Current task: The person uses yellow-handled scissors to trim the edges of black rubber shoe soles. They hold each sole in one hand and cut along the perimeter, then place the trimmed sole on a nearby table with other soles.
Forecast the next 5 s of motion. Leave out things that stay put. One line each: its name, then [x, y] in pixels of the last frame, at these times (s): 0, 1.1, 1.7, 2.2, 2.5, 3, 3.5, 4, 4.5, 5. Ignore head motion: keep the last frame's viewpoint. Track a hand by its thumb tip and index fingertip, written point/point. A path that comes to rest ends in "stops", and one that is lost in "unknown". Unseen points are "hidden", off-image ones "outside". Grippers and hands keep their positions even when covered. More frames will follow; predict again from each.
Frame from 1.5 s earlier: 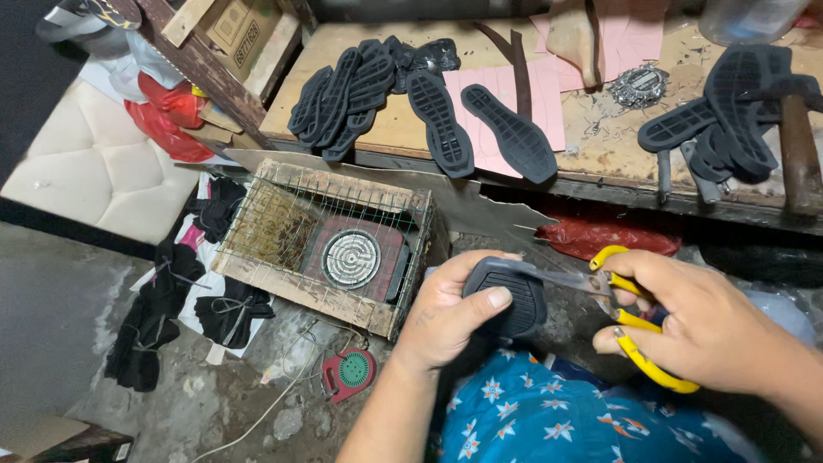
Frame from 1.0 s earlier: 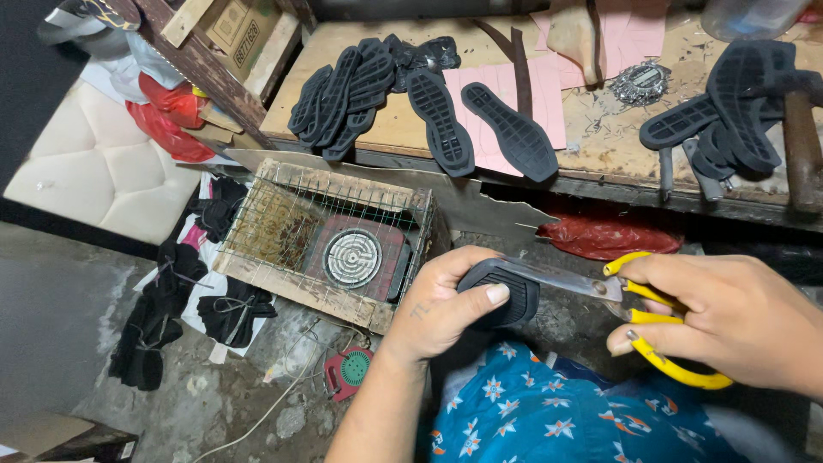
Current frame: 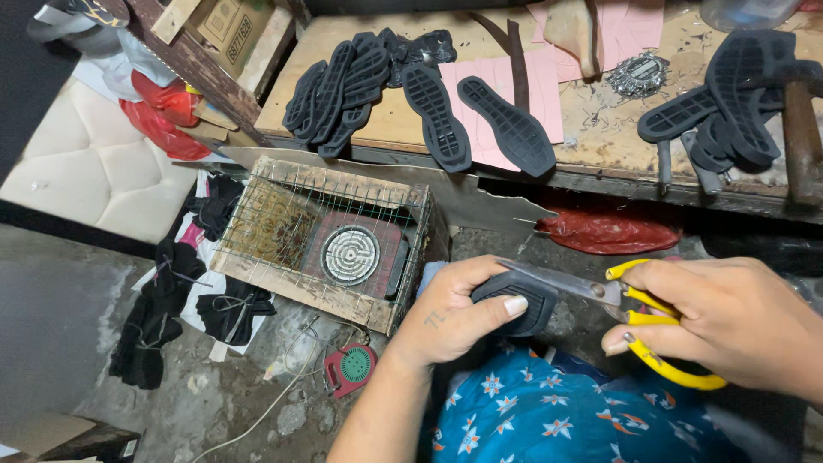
yellow-handled scissors: [610, 296] [598, 268] [574, 300] [576, 300] [588, 306] [604, 309] [614, 318] [608, 316] [593, 307] [589, 325]
black rubber shoe sole: [517, 305] [503, 262] [472, 267] [477, 272] [467, 266] [452, 265] [451, 264] [461, 267] [514, 279] [448, 253]
left hand: [519, 306]/[526, 289] [516, 288]/[536, 249] [488, 283]/[504, 260] [494, 286]/[513, 260] [486, 288]/[491, 257] [483, 289]/[486, 258] [484, 292]/[480, 255] [489, 300]/[488, 258] [473, 248]/[485, 227] [436, 240]/[427, 216]
right hand: [617, 351]/[622, 281] [584, 297]/[584, 257] [576, 344]/[589, 284] [566, 347]/[590, 281] [587, 355]/[598, 294] [595, 368]/[607, 292] [631, 394]/[622, 342] [619, 372]/[619, 304] [576, 338]/[580, 284] [604, 376]/[600, 314]

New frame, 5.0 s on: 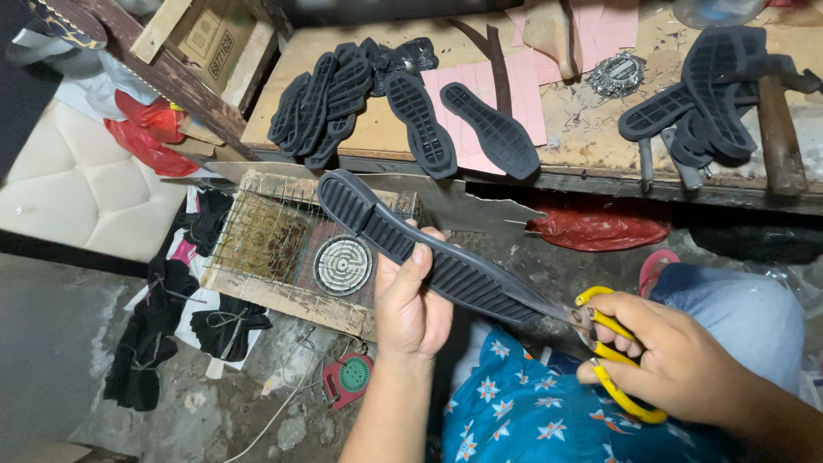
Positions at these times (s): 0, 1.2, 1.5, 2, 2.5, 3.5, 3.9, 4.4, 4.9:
yellow-handled scissors: [581, 325] [576, 318] [579, 323] [577, 322] [585, 319] [624, 308] [607, 326] [600, 343] [602, 350]
black rubber shoe sole: [435, 261] [453, 268] [445, 265] [452, 271] [458, 272] [474, 250] [485, 251] [498, 260] [492, 263]
left hand: [423, 249]/[413, 225] [448, 267]/[443, 241] [447, 268]/[447, 247] [461, 282]/[459, 256] [469, 285]/[472, 264] [473, 255]/[468, 226] [492, 258]/[485, 230] [504, 272]/[500, 239] [498, 276]/[494, 248]
right hand: [598, 376]/[591, 314] [575, 367]/[580, 304] [580, 372]/[580, 321] [580, 371]/[583, 317] [586, 375]/[586, 309] [613, 347]/[619, 296] [599, 360]/[582, 325] [603, 375]/[584, 348] [607, 381]/[590, 361]

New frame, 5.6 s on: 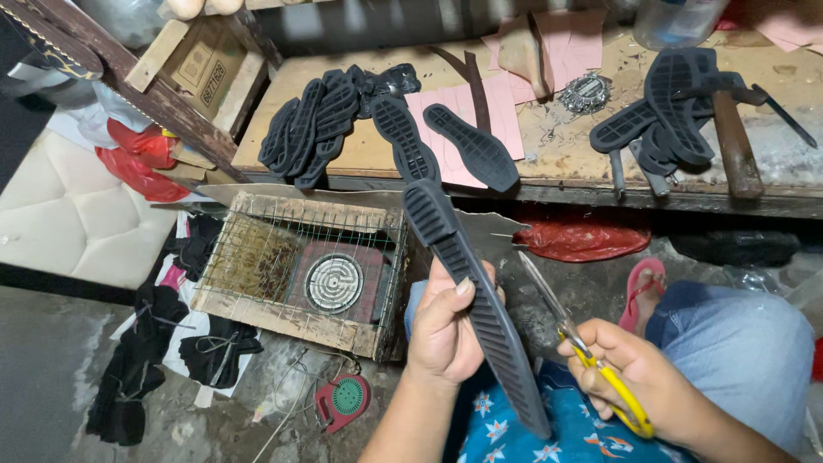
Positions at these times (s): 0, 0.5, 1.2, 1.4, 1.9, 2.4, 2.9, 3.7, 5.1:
yellow-handled scissors: [576, 342] [565, 355] [575, 333] [594, 316] [593, 317] [584, 325] [574, 329] [581, 327] [574, 300]
black rubber shoe sole: [478, 302] [495, 312] [505, 304] [490, 279] [509, 288] [518, 303] [465, 301] [512, 317] [481, 298]
left hand: [469, 287]/[468, 248] [494, 296]/[491, 270] [492, 287]/[491, 262] [474, 278]/[472, 249] [440, 258]/[468, 220] [455, 276]/[491, 243] [435, 244]/[452, 226] [418, 254]/[483, 217] [388, 241]/[447, 216]
right hand: [582, 375]/[564, 354] [568, 381]/[550, 362] [583, 351]/[561, 342] [597, 333]/[574, 327] [574, 348]/[581, 336] [567, 355]/[571, 346] [573, 356]/[553, 329] [568, 367]/[561, 332] [568, 334]/[556, 309]

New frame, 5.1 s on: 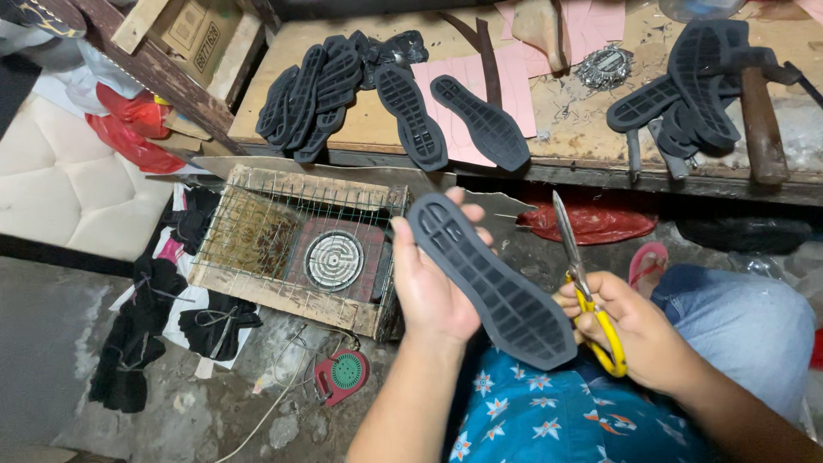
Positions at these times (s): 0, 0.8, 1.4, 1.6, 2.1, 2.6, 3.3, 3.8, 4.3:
yellow-handled scissors: [583, 286] [600, 251] [655, 252] [648, 248] [642, 240] [626, 236] [588, 238] [587, 260] [561, 241]
black rubber shoe sole: [491, 283] [425, 211] [412, 155] [415, 123] [410, 114] stops
black rubber shoe sole: [481, 122] [481, 122] [481, 122] [481, 122] [484, 120] [439, 77] [538, 260] [512, 275] [527, 264]
left hand: [393, 221]/[456, 196] [416, 209]/[382, 167] [416, 137]/[410, 111] [416, 100]/[414, 75] [526, 192]/[513, 129] [392, 95]/[390, 79] [515, 280]/[527, 237] [485, 237]/[488, 216] [493, 240]/[485, 206]
right hand: [574, 320]/[563, 293] [591, 273]/[589, 247] [644, 265]/[662, 237] [636, 261]/[653, 234] [630, 251]/[649, 223] [613, 241]/[633, 213] [557, 267]/[563, 226] [581, 278]/[569, 254] [570, 323]/[561, 274]

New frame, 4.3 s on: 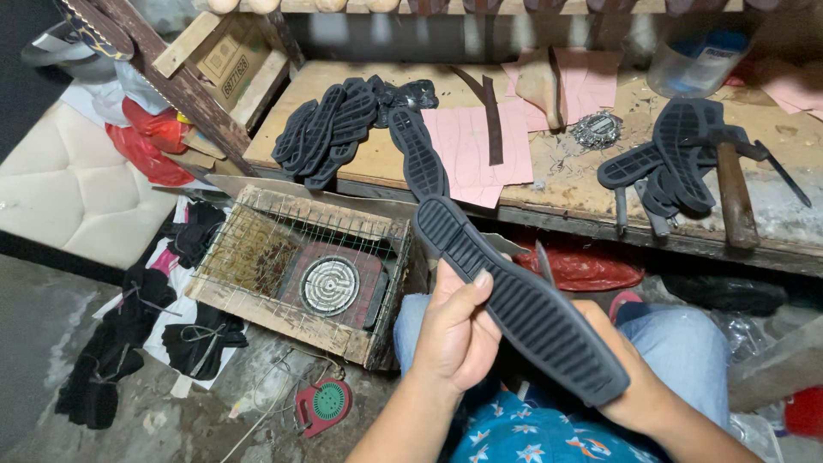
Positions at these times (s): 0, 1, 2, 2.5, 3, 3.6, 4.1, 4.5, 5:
yellow-handled scissors: [550, 283] [572, 367] [578, 376] [566, 357] [558, 336] [560, 334] [554, 326] [553, 326] [552, 318]
black rubber shoe sole: [517, 298] [487, 299] [507, 320] [506, 312] [502, 327] [506, 323] [504, 330] [506, 334] [509, 334]
left hand: [487, 276]/[482, 244] [484, 286]/[483, 260] [505, 298]/[502, 275] [493, 286]/[492, 261] [495, 298]/[501, 277] [480, 289]/[486, 271] [485, 297]/[497, 278] [487, 296]/[498, 282] [497, 301]/[512, 286]
right hand: [556, 364]/[549, 315] [573, 397]/[555, 366] [565, 375]/[541, 352] [558, 374]/[547, 342] [565, 379]/[569, 329] [567, 370]/[571, 319] [547, 371]/[560, 316] [547, 373]/[563, 322] [544, 362]/[560, 311]

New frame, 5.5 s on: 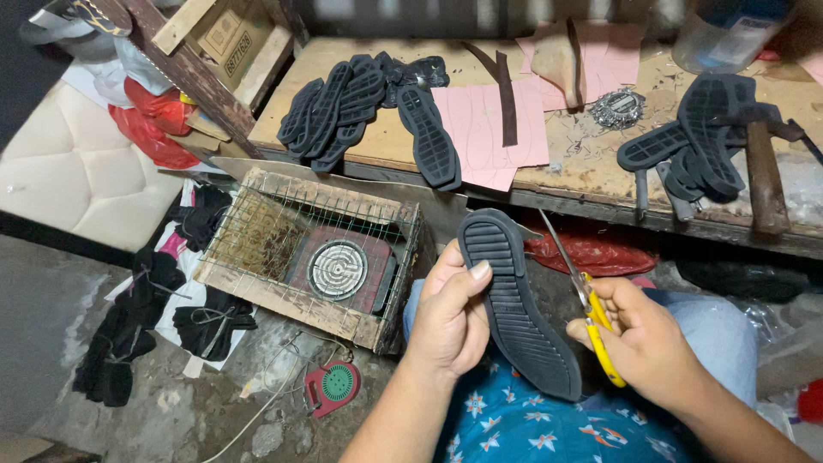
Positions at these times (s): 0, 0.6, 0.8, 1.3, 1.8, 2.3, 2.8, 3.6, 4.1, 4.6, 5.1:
yellow-handled scissors: [586, 296] [571, 311] [571, 312] [575, 314] [577, 319] [576, 313] [587, 311] [593, 316] [601, 324] [606, 324] [611, 321]
black rubber shoe sole: [516, 304] [525, 312] [525, 316] [529, 317] [528, 318] [524, 314] [527, 314] [514, 311] [507, 301] [505, 297] [507, 293]
left hand: [486, 265]/[494, 238] [494, 282]/[498, 254] [495, 283]/[499, 258] [498, 285]/[504, 259] [497, 289]/[504, 260] [495, 294]/[497, 267] [501, 303]/[503, 271] [501, 303]/[510, 278] [500, 306]/[508, 278] [497, 303]/[508, 275] [493, 301]/[507, 271]
right hand: [578, 330]/[580, 293] [576, 348]/[580, 295] [577, 349]/[579, 300] [570, 355]/[581, 305] [567, 361]/[583, 312] [582, 352]/[588, 300] [577, 356]/[593, 293] [584, 364]/[599, 301] [603, 373]/[614, 315] [608, 378]/[621, 322] [615, 371]/[628, 318]

